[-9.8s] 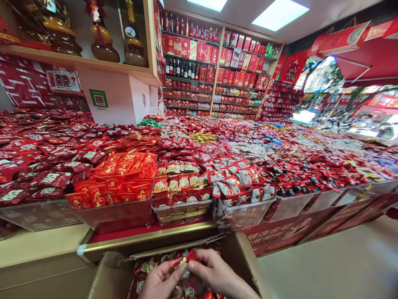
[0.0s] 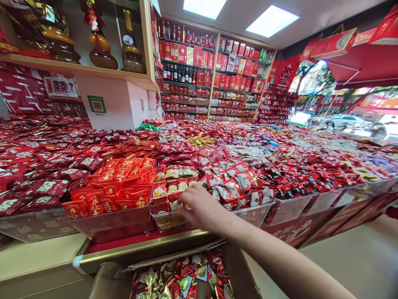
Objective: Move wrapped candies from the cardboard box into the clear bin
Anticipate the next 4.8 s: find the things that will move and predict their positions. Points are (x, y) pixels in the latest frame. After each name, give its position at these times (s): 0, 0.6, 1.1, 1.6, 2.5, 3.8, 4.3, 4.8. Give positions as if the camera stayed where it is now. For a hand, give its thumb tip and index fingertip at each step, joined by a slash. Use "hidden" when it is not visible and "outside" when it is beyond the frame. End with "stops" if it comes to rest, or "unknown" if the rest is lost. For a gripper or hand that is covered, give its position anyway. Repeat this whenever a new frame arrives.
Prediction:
red and gold wrapped candy: hidden hidden (193, 294) (194, 272) (185, 185) stops

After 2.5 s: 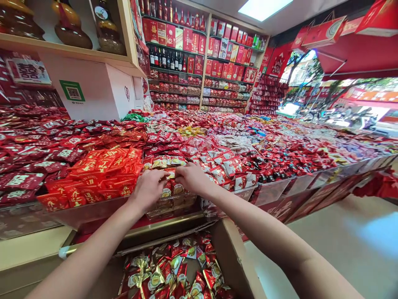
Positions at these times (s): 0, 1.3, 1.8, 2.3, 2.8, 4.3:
red and gold wrapped candy: hidden hidden hidden (183, 248) (176, 254) (168, 179)
left hand: (166, 180)/(169, 175) (166, 179)/(166, 175) (150, 188)/(151, 188) (184, 258)/(180, 236) (178, 263)/(177, 248) (148, 197)/(145, 201)
right hand: (176, 178)/(177, 178) (218, 287)/(212, 278) (216, 296)/(209, 280) (184, 242)/(190, 245) (179, 247)/(182, 248) (162, 187)/(165, 180)

